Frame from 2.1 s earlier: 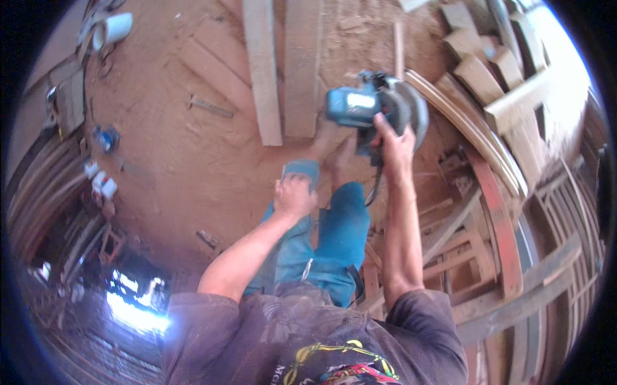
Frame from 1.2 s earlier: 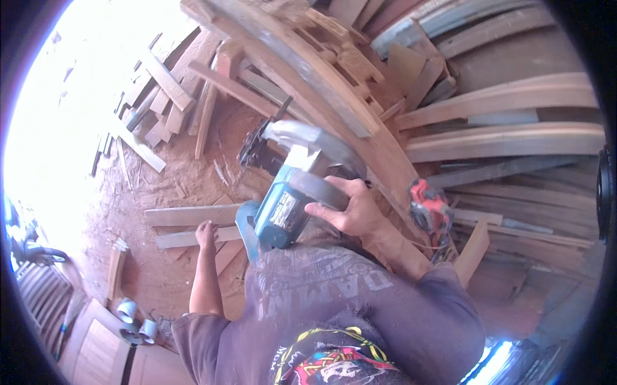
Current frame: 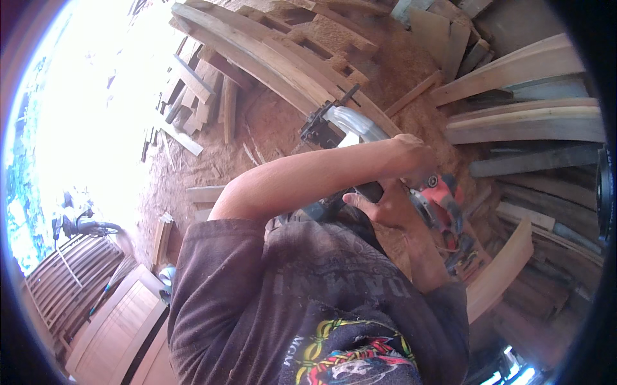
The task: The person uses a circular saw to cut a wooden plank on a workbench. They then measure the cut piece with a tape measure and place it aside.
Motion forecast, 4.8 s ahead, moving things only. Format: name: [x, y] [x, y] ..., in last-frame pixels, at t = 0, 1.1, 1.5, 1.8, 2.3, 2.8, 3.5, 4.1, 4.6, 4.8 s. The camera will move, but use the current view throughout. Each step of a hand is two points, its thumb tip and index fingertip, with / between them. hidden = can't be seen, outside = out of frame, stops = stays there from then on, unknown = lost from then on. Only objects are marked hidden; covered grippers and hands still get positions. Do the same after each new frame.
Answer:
teal circular saw: [345, 144] [345, 163] [345, 165] [340, 160] [336, 156] [330, 151] [320, 144] [316, 138] [312, 136] [310, 135]
left hand: [409, 184]/[412, 177] [350, 96]/[303, 88] [347, 94]/[297, 92] [343, 91]/[293, 89] [337, 88]/[291, 88] [332, 84]/[286, 85] [323, 79]/[281, 83] [316, 76]/[275, 82] [312, 73]/[272, 81] [309, 72]/[272, 81]
right hand: [347, 196]/[351, 171] [344, 193]/[349, 181] [345, 193]/[351, 183] [341, 190]/[347, 178] [334, 186]/[338, 171] [327, 181]/[331, 164] [318, 174]/[322, 159] [311, 169]/[318, 155] [307, 166]/[313, 151] [304, 166]/[311, 150]

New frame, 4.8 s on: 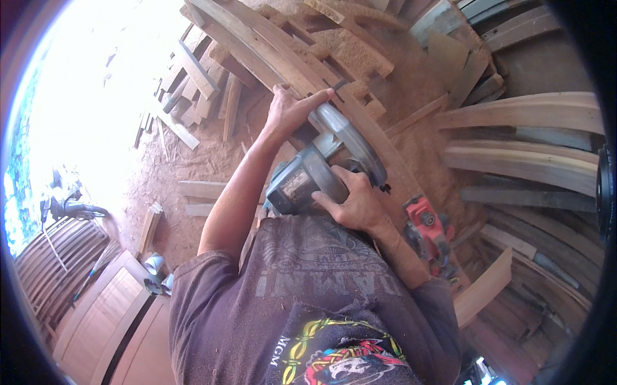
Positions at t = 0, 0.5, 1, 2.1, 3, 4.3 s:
teal circular saw: [323, 162] [314, 153] [305, 143] [299, 127] [293, 118] [283, 102]
left hand: [330, 95]/[287, 93] [311, 83]/[288, 89] [303, 73]/[290, 89] [294, 63]/[279, 84] [287, 57]/[272, 80] [271, 46]/[266, 67]
right hand: [316, 196]/[324, 180] [302, 187]/[309, 167] [290, 179]/[295, 157] [276, 161]/[284, 145] [268, 147]/[277, 135] [259, 129]/[267, 116]

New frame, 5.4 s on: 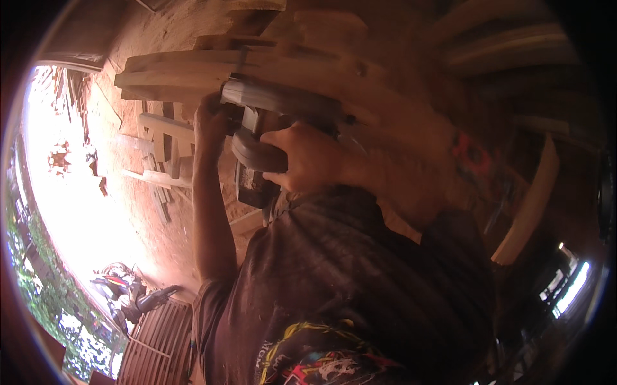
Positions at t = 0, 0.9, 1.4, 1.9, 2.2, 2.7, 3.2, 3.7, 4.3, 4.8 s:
teal circular saw: [270, 127] [244, 135] [253, 131] [253, 124] [249, 125] [237, 125] [227, 124] [222, 121] [215, 119] [210, 117]
left hand: [230, 107]/[224, 93] [213, 113]/[209, 98] [220, 112]/[215, 96] [220, 109]/[214, 94] [219, 109]/[211, 93] [209, 109]/[202, 93] [203, 106]/[197, 92] [200, 105]/[194, 92] [195, 106]/[189, 92] [192, 103]/[186, 91]
right hand: [269, 176]/[262, 148] [248, 186]/[245, 165] [253, 172]/[253, 155] [251, 169]/[251, 152] [246, 170]/[248, 152] [233, 171]/[234, 152] [222, 167]/[222, 149] [216, 166]/[217, 147] [209, 161]/[210, 144] [203, 159]/[204, 142]

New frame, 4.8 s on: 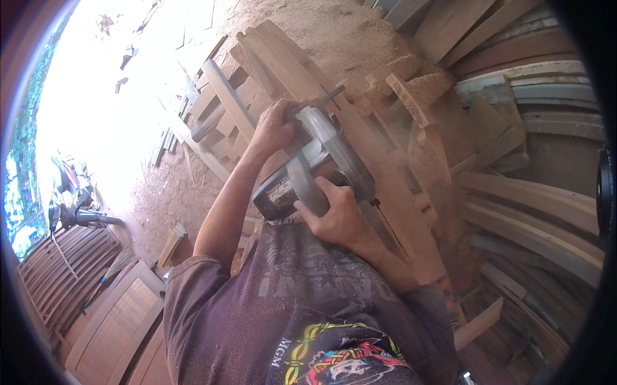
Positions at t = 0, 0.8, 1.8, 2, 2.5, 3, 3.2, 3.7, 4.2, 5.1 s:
teal circular saw: [313, 162] [308, 153] [301, 142] [299, 140] [296, 136] [300, 137] [294, 131] [290, 128] [287, 123] [283, 118]
left hand: [295, 123]/[295, 105] [288, 116]/[291, 96] [282, 107]/[286, 88] [280, 105]/[284, 86] [278, 100]/[281, 85] [276, 99]/[280, 83] [275, 98]/[279, 82] [272, 95]/[277, 77] [271, 89]/[275, 75] [269, 87]/[270, 71]
right hand: [299, 205]/[308, 191] [293, 193]/[301, 180] [286, 181]/[294, 167] [283, 178]/[293, 165] [281, 173]/[289, 160] unknown

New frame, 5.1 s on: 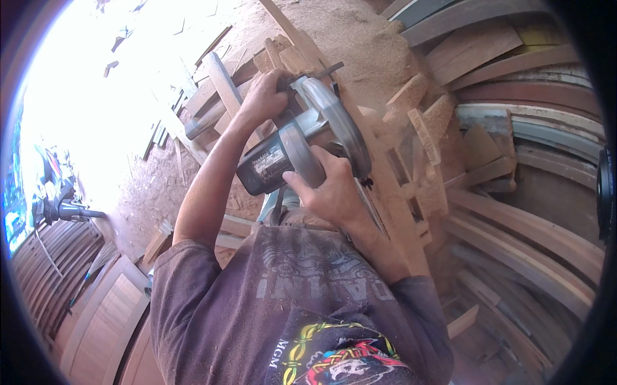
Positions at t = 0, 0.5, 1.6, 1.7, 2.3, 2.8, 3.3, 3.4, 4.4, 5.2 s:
teal circular saw: [304, 135] [297, 126] [278, 114] [278, 113] [274, 105] [269, 98] [265, 93] [264, 93] [254, 74] [409, 161]
left hand: [285, 93]/[288, 75] [284, 83]/[283, 68] [258, 75]/[265, 55] [259, 75]/[268, 56] [258, 67]/[266, 51] [253, 66]/[264, 48] [249, 61]/[262, 45] [249, 60]/[263, 44] [238, 42]/[250, 24] [278, 54]/[281, 29]
right hand: [289, 174]/[298, 162] [281, 162]/[290, 147] [256, 149]/[269, 138] [256, 148]/[269, 137] [247, 137]/[260, 121] [242, 132]/[254, 118] [237, 123]/[250, 112] [237, 121]/[249, 112] [227, 105]/[237, 91] [460, 172]/[443, 158]

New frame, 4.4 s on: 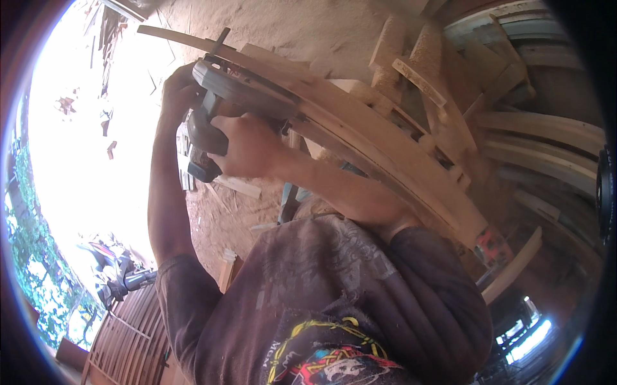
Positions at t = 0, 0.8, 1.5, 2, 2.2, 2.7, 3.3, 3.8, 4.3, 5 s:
teal circular saw: [228, 108] [398, 135] [505, 213] [507, 222] [506, 227] [487, 200] [486, 210] [492, 210] [494, 203] [469, 224]
long wooden plank with gray patches: [323, 137] [323, 137] [369, 154] [384, 155] [382, 154] [389, 181] [368, 148] [376, 138] [376, 146] [379, 144]
left hand: [199, 86]/[200, 64] [234, 83]/[222, 60] [361, 161]/[368, 140] [367, 170]/[365, 125] [343, 206]/[333, 167] [406, 167]/[395, 151] [374, 162]/[369, 147] [392, 168]/[366, 145] [404, 158]/[367, 151] [374, 133]/[329, 126]
right hand: [216, 153]/[218, 135] [456, 127]/[432, 116] [521, 225]/[518, 215] [520, 235]/[519, 226] [521, 238]/[517, 229] [512, 210]/[506, 199] [508, 217]/[503, 207] [507, 211]/[505, 205] [508, 205]/[505, 200] [472, 238]/[474, 230]

